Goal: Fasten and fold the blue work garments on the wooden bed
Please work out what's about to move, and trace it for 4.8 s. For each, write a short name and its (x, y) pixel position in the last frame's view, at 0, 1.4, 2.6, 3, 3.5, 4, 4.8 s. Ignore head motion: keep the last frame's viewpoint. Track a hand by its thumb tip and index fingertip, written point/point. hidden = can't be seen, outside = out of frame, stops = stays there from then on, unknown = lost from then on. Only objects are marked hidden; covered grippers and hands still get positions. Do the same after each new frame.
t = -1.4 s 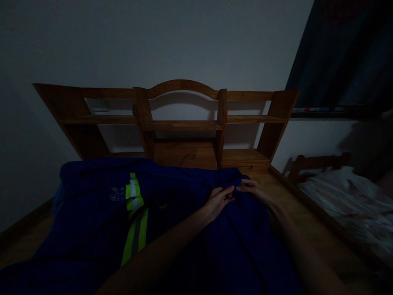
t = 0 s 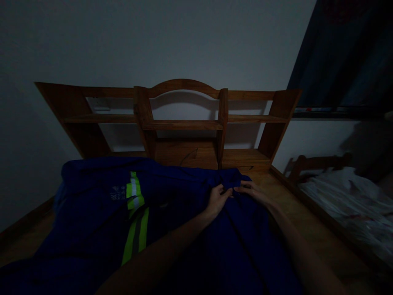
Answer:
dark blue work jacket with reflective stripes: (175, 221) (175, 222) (176, 222) (177, 223) (172, 228) (167, 240) (109, 205)
left hand: (234, 188)/(234, 187) (231, 188)/(231, 190) (228, 184)/(231, 189) (232, 192)/(236, 189) (196, 204)/(195, 199) (126, 202)/(127, 196) unknown
right hand: (237, 189)/(235, 190) (239, 187)/(240, 191) (240, 182)/(241, 188) (255, 171)/(251, 172) unknown

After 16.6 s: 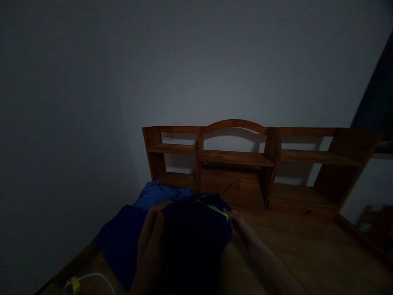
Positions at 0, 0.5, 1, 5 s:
dark blue work jacket with reflective stripes: (187, 242) (225, 227) (214, 249) (284, 210)
right hand: (226, 211)/(225, 220) (311, 205)/(314, 214) (295, 254)/(286, 242) (364, 93)/(350, 104)

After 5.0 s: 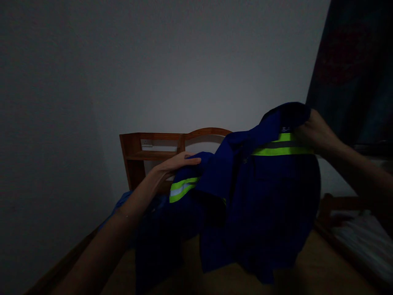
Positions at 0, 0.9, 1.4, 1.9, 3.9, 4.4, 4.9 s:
dark blue work jacket with reflective stripes: (246, 201) (223, 160) (232, 154) (242, 148) (229, 139) (229, 147) (225, 155)
left hand: (202, 162)/(207, 162) (178, 34)/(148, 31) unknown

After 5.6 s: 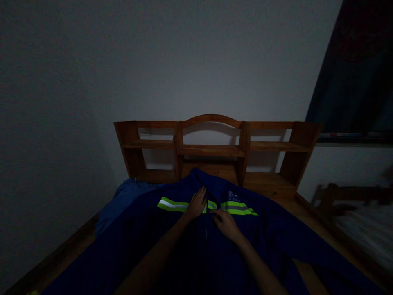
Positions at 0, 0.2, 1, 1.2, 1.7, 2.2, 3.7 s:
left hand: (206, 199)/(207, 188) (203, 188)/(206, 177) (205, 212)/(206, 208) (202, 212)/(204, 209) (203, 207)/(206, 208) (203, 210)/(206, 210) (208, 216)/(206, 210)

